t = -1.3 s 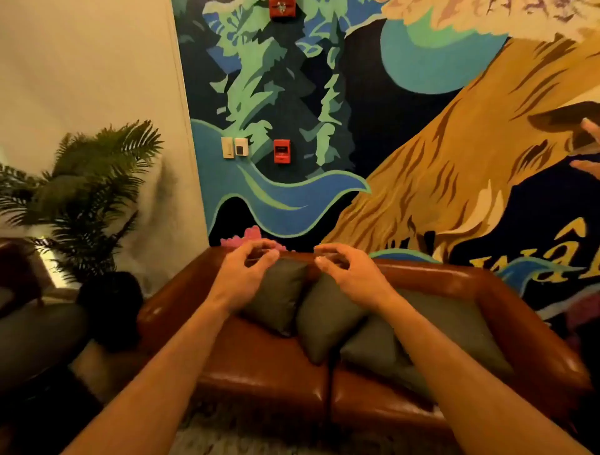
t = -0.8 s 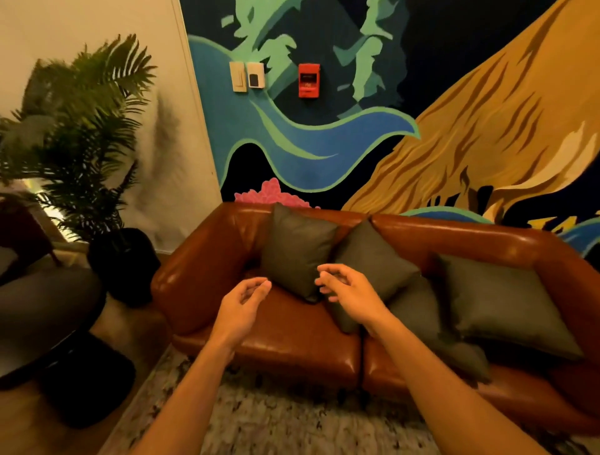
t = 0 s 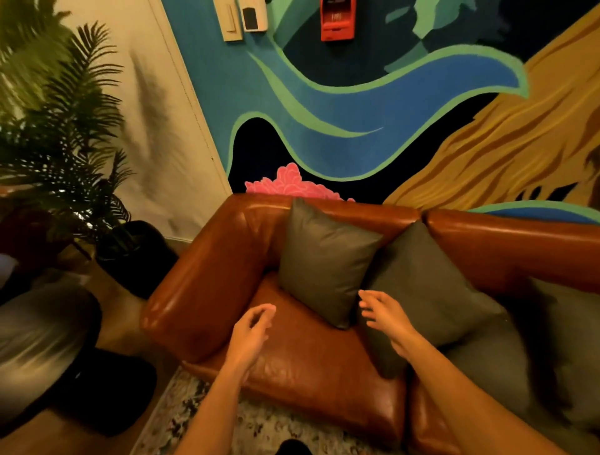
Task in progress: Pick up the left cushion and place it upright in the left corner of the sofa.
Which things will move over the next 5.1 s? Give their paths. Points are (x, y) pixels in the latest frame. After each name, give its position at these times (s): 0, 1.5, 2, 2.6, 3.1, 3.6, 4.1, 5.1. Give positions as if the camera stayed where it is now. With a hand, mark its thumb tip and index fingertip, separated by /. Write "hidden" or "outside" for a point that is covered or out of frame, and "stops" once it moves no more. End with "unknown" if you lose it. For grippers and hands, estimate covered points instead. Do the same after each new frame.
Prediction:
gray square cushion: (325, 262) (329, 278) (310, 281) (273, 272) (253, 302) (254, 298) (248, 292) (238, 303)
left hand: (273, 308)/(276, 308) (305, 250)/(329, 228) (296, 257)/(306, 238) (233, 279)/(216, 252) (218, 295)/(214, 305) (228, 306)/(218, 304) (188, 288)/(185, 299) (176, 307)/(170, 317)
right hand: (359, 291)/(357, 296) (347, 258)/(369, 262) (354, 249)/(363, 262) (331, 224)/(323, 240) (271, 235)/(278, 244) (262, 244)/(269, 246) (250, 225)/(259, 231) (239, 226)/(251, 233)

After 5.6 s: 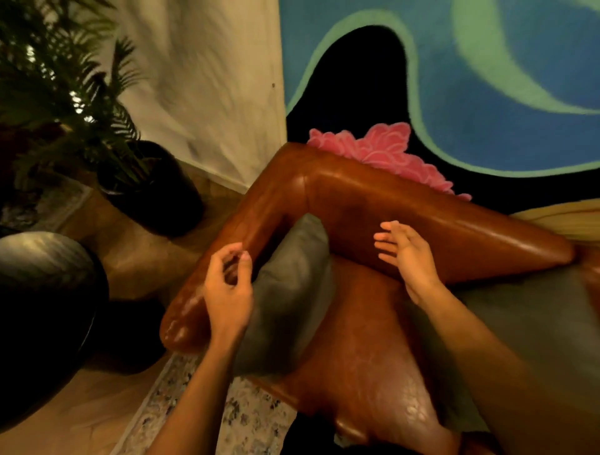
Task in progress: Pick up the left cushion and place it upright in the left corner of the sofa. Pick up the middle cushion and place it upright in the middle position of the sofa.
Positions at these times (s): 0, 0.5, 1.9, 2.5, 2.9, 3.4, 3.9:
gray square cushion: (520, 347) (520, 347) (500, 356) (476, 357) (436, 349) (450, 315) (446, 290)
left hand: (245, 256)/(242, 245) (465, 313)/(470, 307) (459, 302)/(420, 304) (464, 317)/(418, 311) (414, 329)/(397, 315) (438, 279)/(411, 267) (435, 243)/(404, 237)
right hand: (395, 224)/(380, 226) (594, 349)/(573, 347) (599, 344)/outside outside (582, 375)/(557, 375) (575, 326)/(567, 331) (560, 289)/(552, 301)

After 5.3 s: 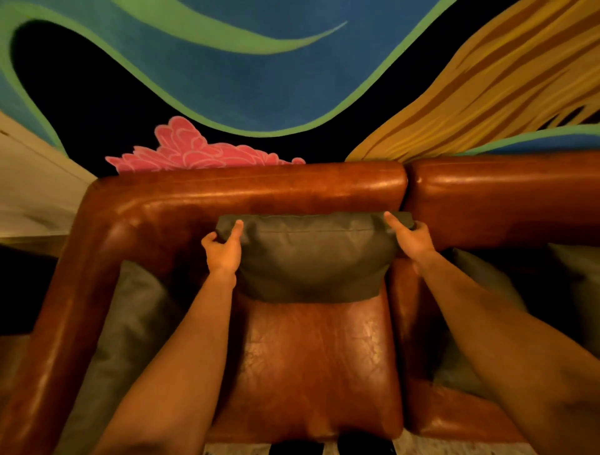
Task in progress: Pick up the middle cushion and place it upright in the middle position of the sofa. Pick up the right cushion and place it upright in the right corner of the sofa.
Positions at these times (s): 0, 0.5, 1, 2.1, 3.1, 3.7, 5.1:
gray square cushion: (579, 281) (579, 281) (579, 281) (579, 281) outside outside outside
left hand: (241, 222)/(219, 234) (333, 292)/(337, 292) (529, 443)/(530, 443) outside/(597, 333) outside outside outside
right hand: (384, 208)/(402, 222) (445, 300)/(435, 297) outside outside outside outside outside

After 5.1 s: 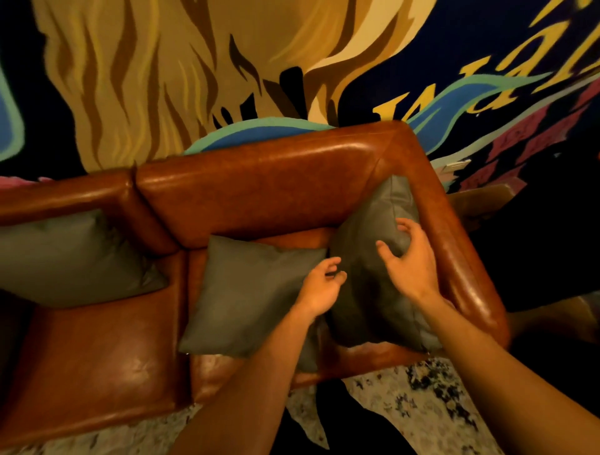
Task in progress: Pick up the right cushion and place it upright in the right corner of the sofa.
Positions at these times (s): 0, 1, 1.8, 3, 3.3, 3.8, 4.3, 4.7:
gray square cushion: (384, 267) (375, 250) stops
gray square cushion: (255, 298) (260, 299) (251, 294) (227, 229) (229, 228) (226, 224) stops
left hand: (344, 274)/(341, 260) (206, 281)/(200, 285) (180, 256)/(183, 265) (148, 218)/(160, 230) (154, 215)/(165, 226) (154, 214)/(161, 225) stops
right hand: (378, 245)/(395, 225) (298, 287)/(302, 293) (286, 256)/(309, 274) (260, 204)/(281, 210) (263, 203)/(283, 209) (264, 200)/(283, 206) (261, 200)/(281, 209) (259, 195)/(283, 207)

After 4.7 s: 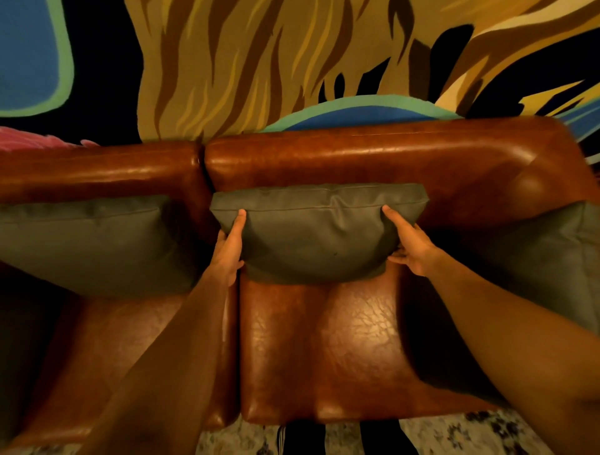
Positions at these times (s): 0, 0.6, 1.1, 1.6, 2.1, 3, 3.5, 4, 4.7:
gray square cushion: (525, 286) (525, 286) (525, 286) (541, 324) outside outside (553, 355) (553, 353) (542, 352)
left hand: (242, 209)/(230, 222) (262, 254)/(258, 260) (401, 304)/(387, 305) (475, 315)/(452, 315) (474, 273)/(439, 281) (582, 243)/(552, 232) (552, 261)/(546, 239) (550, 264)/(515, 245) (540, 267)/(490, 243)
right hand: (382, 204)/(394, 218) (433, 233)/(442, 240) (577, 302)/outside (566, 298)/(599, 295) outside outside outside outside outside

